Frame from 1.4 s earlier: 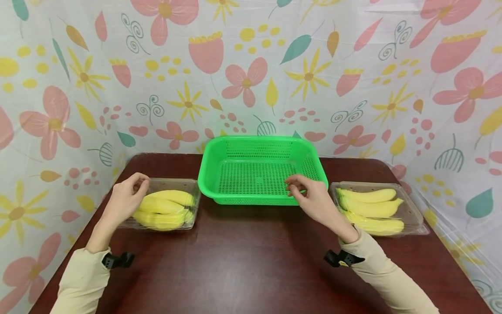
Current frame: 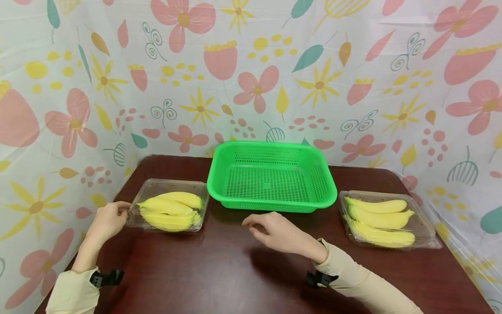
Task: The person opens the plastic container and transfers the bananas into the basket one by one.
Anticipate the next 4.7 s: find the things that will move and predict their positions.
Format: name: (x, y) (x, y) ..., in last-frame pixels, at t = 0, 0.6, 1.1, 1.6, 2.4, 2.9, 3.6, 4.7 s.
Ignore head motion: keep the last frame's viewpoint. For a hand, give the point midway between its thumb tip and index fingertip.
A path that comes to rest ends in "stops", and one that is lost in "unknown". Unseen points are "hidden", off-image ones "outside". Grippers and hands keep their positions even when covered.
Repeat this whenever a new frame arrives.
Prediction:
left hand: (136, 209) (135, 214) (132, 218) (132, 219) (131, 217) (131, 218) (132, 218) (129, 205)
right hand: (254, 228) (239, 228) (226, 229) (213, 230) (205, 229) (206, 228) (208, 222) (204, 215)

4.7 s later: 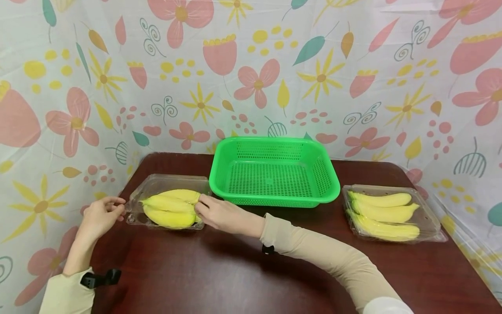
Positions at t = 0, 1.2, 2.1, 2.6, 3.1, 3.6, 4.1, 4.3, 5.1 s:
clear plastic clamshell container: (169, 198) (166, 192) (171, 187) (177, 188) stops
left hand: (132, 204) (126, 167) (152, 163) (161, 190) (162, 198) (163, 200) (168, 203) (171, 203) (173, 203)
right hand: (206, 212) (202, 175) (211, 175) (241, 187) (276, 172) (306, 166) (330, 164) (335, 166) (343, 176)

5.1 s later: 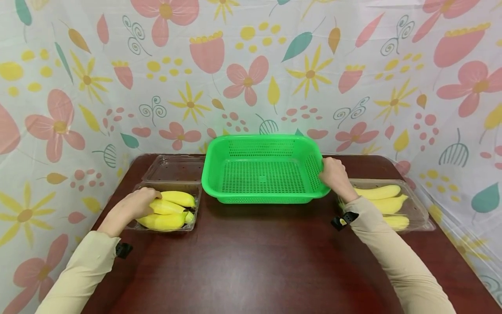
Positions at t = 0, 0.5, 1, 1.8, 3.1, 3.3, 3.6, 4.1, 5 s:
yellow banana: (162, 207) (165, 203) (160, 199) (163, 188) (190, 176) (193, 174) (198, 173) (207, 171) (229, 167)
left hand: (165, 205) (158, 200) (152, 197) (157, 189) (186, 177) (188, 176) (193, 175) (201, 172) (223, 167)

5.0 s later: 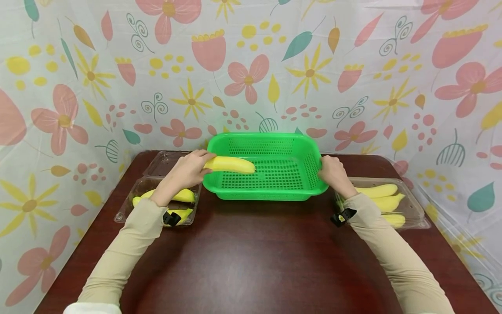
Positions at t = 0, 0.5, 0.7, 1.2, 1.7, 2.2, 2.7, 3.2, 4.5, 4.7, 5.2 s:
yellow banana: (229, 164) (237, 165) (243, 168) (250, 175) (251, 180) (246, 179) stops
left hand: (223, 164) (233, 165) (237, 167) (245, 174) (246, 179) (246, 176) (239, 174) (229, 174) (181, 208) (181, 212) (181, 221)

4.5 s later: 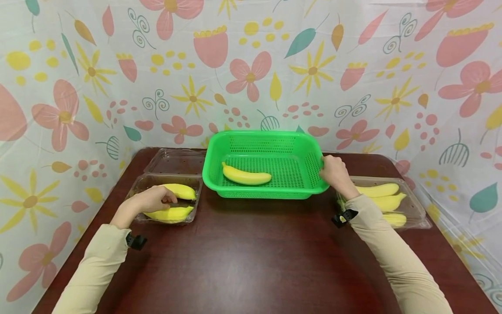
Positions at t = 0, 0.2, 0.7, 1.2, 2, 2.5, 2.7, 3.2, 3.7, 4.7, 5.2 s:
yellow banana: (167, 215) (167, 215) (168, 214) (168, 210) (169, 202) (172, 198) (173, 195) (179, 189) (184, 185) (194, 177) (203, 176)
left hand: (181, 206) (181, 209) (181, 218) (182, 212) (184, 204) (189, 200) (190, 198) (197, 192) (201, 188) (213, 181) (221, 180)

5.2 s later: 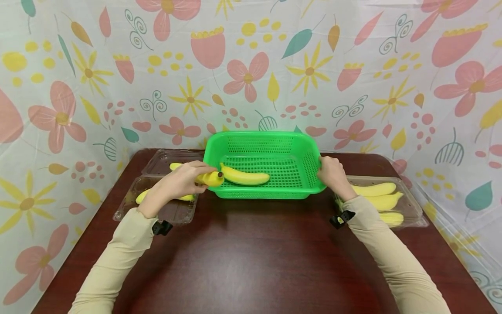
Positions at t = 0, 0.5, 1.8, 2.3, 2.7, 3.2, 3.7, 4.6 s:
yellow banana: (202, 177) (210, 174) (230, 171) (238, 174) (243, 175) (257, 182) stops
left hand: (219, 180) (226, 177) (247, 174) (253, 176) (257, 176) (249, 175) (236, 172) (196, 181)

